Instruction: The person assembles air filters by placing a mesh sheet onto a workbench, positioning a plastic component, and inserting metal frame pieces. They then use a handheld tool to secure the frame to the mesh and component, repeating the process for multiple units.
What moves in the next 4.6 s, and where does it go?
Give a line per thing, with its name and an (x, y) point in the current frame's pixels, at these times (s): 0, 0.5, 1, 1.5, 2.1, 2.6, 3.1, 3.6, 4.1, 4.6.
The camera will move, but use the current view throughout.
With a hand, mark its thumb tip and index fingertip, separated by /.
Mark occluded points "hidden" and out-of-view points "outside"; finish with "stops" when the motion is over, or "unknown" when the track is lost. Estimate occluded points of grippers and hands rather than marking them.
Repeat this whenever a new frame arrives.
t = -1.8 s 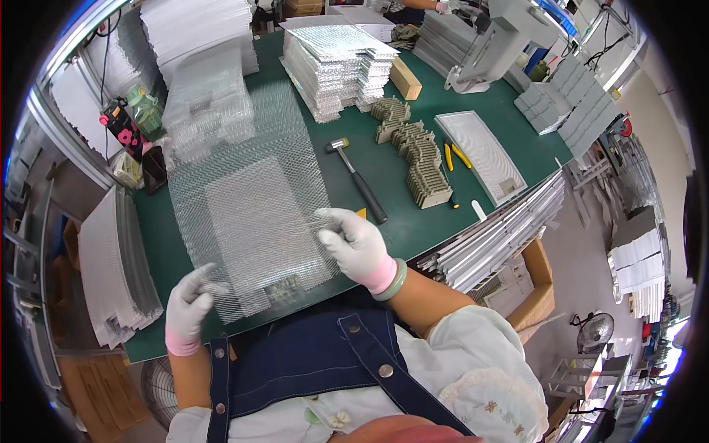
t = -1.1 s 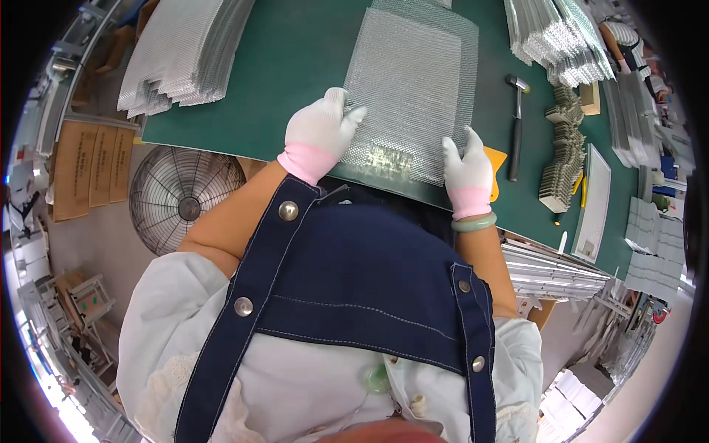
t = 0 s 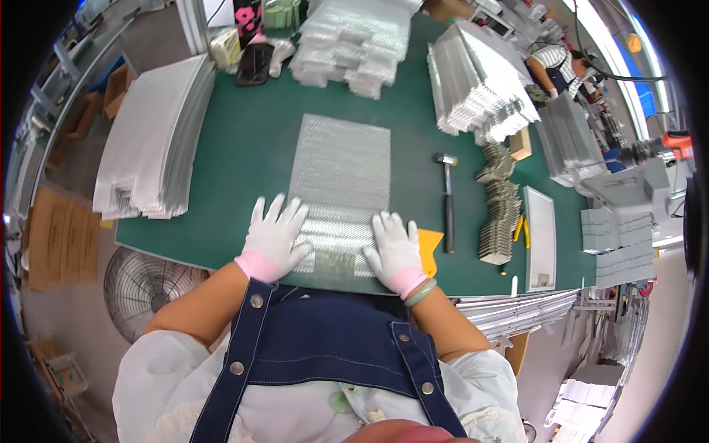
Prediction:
silver metal mesh sheet: hidden (493, 54) (528, 29) (362, 134) (345, 203) (344, 201) (342, 195) (341, 201) (337, 202) (348, 229)
left hand: (303, 240)/(303, 207) (299, 254)/(301, 210) (297, 236)/(294, 224) (375, 169)/(375, 122) (315, 220)/(288, 194) (309, 210)/(287, 195) (308, 209)/(288, 204) (316, 227)/(293, 200) (316, 277)/(308, 257) (313, 298)/(309, 275)
right hand: (368, 250)/(378, 217) (479, 89)/(497, 78) (561, 53)/(564, 67) (421, 252)/(444, 180) (375, 228)/(406, 205) (375, 219)/(405, 201) (371, 217)/(400, 203) (368, 229)/(390, 201) (347, 291)/(362, 259) (483, 259)/(503, 243)

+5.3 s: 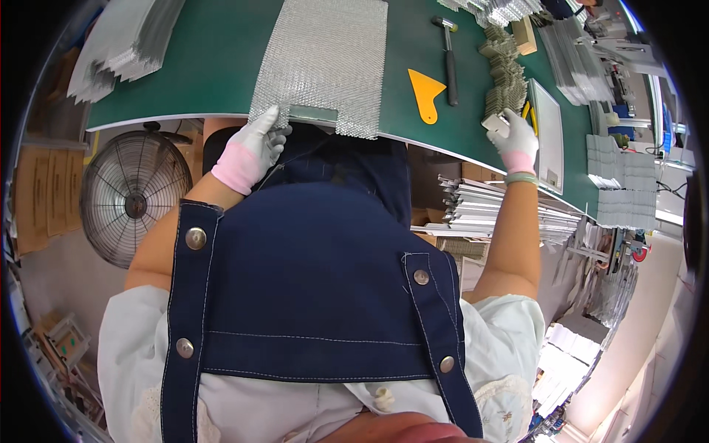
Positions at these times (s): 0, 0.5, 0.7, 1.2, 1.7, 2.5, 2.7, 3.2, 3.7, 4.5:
silver metal mesh sheet: (325, 58) (317, 62) (321, 68) (320, 69) (311, 65) (313, 68) (317, 68) (315, 68) (316, 67) (321, 68)
grey-green plastic latch component: (495, 124) (414, 131) (324, 141) (317, 138) (317, 134) stops
left hand: (272, 105)/(283, 118) (280, 111)/(288, 116) (284, 115)/(288, 118) (285, 115)/(293, 116) (271, 131)/(291, 127) (293, 128)/(297, 137) (300, 129)/(300, 139) (300, 131)/(300, 142) (294, 131)/(300, 139) (293, 129)/(301, 136)
right hand: (496, 129)/(508, 111) (428, 140)/(424, 131) (331, 150)/(325, 148) (322, 146)/(316, 142) (324, 143)/(317, 139) (351, 123)/(339, 122) (353, 125)/(342, 122) (356, 122)/(344, 123) (355, 125)/(336, 124) (352, 129)/(338, 123)

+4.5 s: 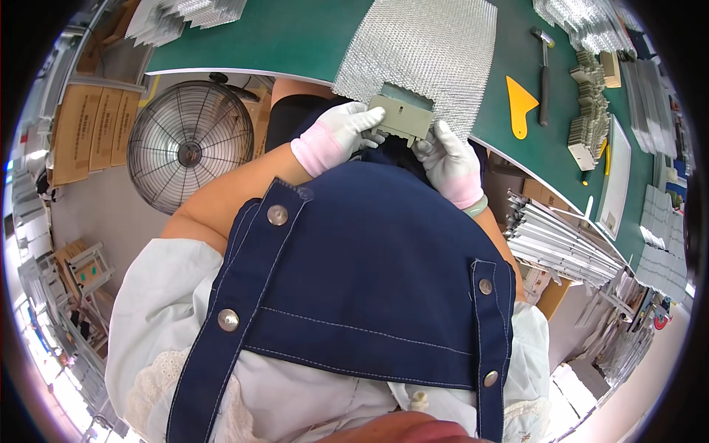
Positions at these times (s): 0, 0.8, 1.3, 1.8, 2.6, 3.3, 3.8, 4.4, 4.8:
silver metal mesh sheet: (421, 53) (420, 53) (429, 52) (426, 49) (430, 56) (431, 72) (437, 65) (438, 69) (438, 72)
grey-green plastic latch component: (400, 119) (402, 116) (417, 107) (420, 106) (433, 116) (427, 139) (441, 121) (437, 142) (439, 131)
left hand: (380, 109)/(386, 119) (367, 121)/(353, 110) (424, 72)/(443, 43) (422, 80)/(443, 46) (431, 95)/(447, 59) (431, 110)/(449, 77) (456, 101)/(467, 58) unknown
right hand: (443, 123)/(429, 114) (431, 145)/(414, 149) (414, 110)/(392, 116) (426, 109)/(406, 115) (444, 118)/(422, 120) (434, 141)/(416, 145) (452, 123)/(430, 129) (445, 146)/(431, 141) (449, 132)/(431, 128)

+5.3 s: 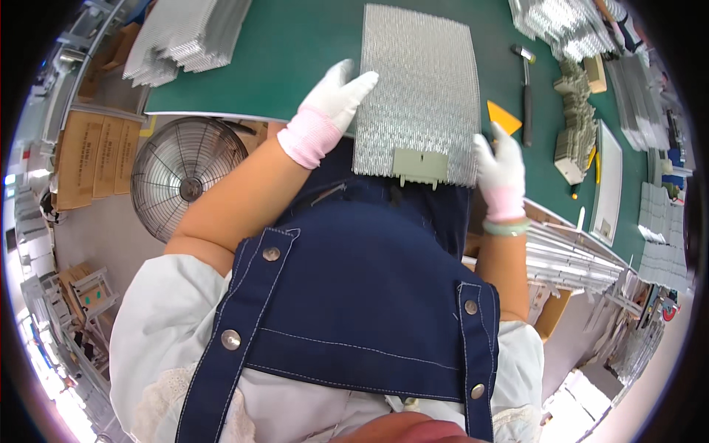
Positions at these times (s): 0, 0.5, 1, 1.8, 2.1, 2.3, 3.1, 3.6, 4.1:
silver metal mesh sheet: (419, 91) (426, 79) (429, 63) (422, 64) (422, 64) (422, 64) (422, 64) (398, 84) (389, 93)
grey-green plastic latch component: (420, 166) (418, 146) (423, 119) (423, 119) (423, 119) (423, 119) (423, 119) (423, 119) (391, 163)
bendable aluminium frame strip: hidden hidden (507, 271) (528, 195) (477, 201) (401, 231) (389, 196) (380, 202) (377, 200)
left hand: (375, 73)/(353, 61) (385, 53)/(372, 44) (398, 67)/(395, 32) outside/(322, 14) (366, 87)/(379, 59) (333, 119)/(346, 90) (350, 145)/(319, 145) (326, 136)/(326, 145) (331, 154)/(342, 153)
right hand: (478, 137)/(495, 127) (463, 115)/(474, 116) (523, 253)/(521, 269) (565, 240)/(555, 222) (563, 255)/(558, 239) (535, 241)/(568, 215) (453, 179)/(463, 167) (451, 183)/(454, 176) (453, 173)/(449, 170)

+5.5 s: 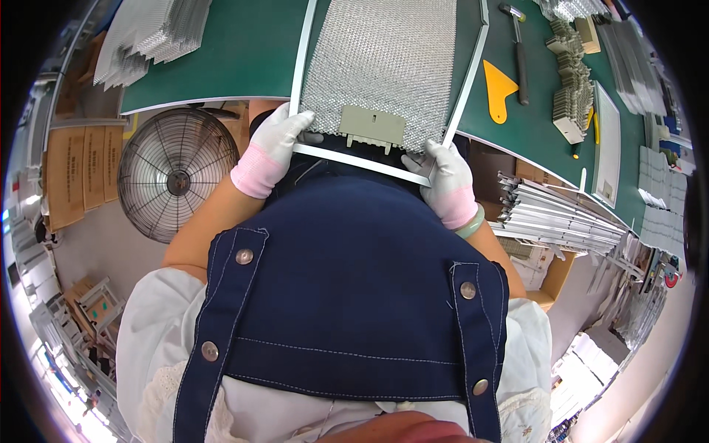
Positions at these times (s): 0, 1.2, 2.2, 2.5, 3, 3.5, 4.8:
silver metal mesh sheet: (382, 64) (392, 75) (386, 76) stops
grey-green plastic latch component: (372, 125) (368, 136) (368, 139) (365, 136) (381, 123) (366, 129) (362, 139)
bendable aluminium frame strip: (361, 164) (359, 157) (365, 161) (362, 155) (373, 143) (364, 148) (359, 158)
left hand: (309, 109)/(319, 104) (316, 111)/(318, 119) (317, 105)/(326, 101) (319, 100)/(329, 97) (320, 106)/(328, 102) (323, 102)/(329, 102) (313, 124)/(320, 125)
right hand: (433, 138)/(427, 131) (424, 148)/(421, 131) (422, 140)/(415, 128) (415, 147)/(407, 135) (439, 127)/(434, 128) (413, 143)/(401, 151) (420, 155)/(409, 152)

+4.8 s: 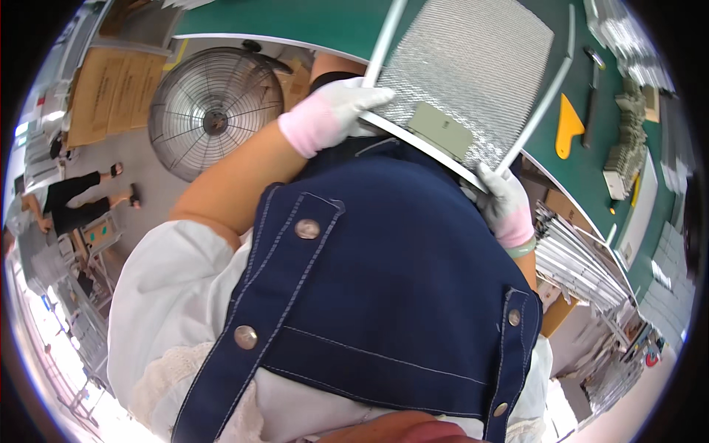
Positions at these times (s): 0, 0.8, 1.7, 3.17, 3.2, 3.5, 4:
silver metal mesh sheet: (468, 75) (470, 78) (470, 82) (484, 71) (479, 75) (485, 75) (484, 85)
grey-green plastic latch component: (441, 130) (435, 124) (433, 128) (461, 126) (458, 132) (456, 141) (453, 156)
bendable aluminium frame strip: (425, 147) (425, 142) (422, 147) (451, 144) (447, 148) (444, 158) (439, 173)
left hand: (391, 99)/(394, 101) (401, 83)/(405, 81) (404, 83)/(408, 81) (427, 78)/(425, 85) (423, 86)/(423, 95) (420, 98)/(422, 94) (405, 112)/(411, 114)
right hand: (483, 163)/(471, 156) (475, 153)/(463, 159) (471, 155)/(461, 145) (509, 147)/(492, 134) (506, 150)/(488, 135) (513, 155)/(508, 145) (529, 152)/(516, 146)

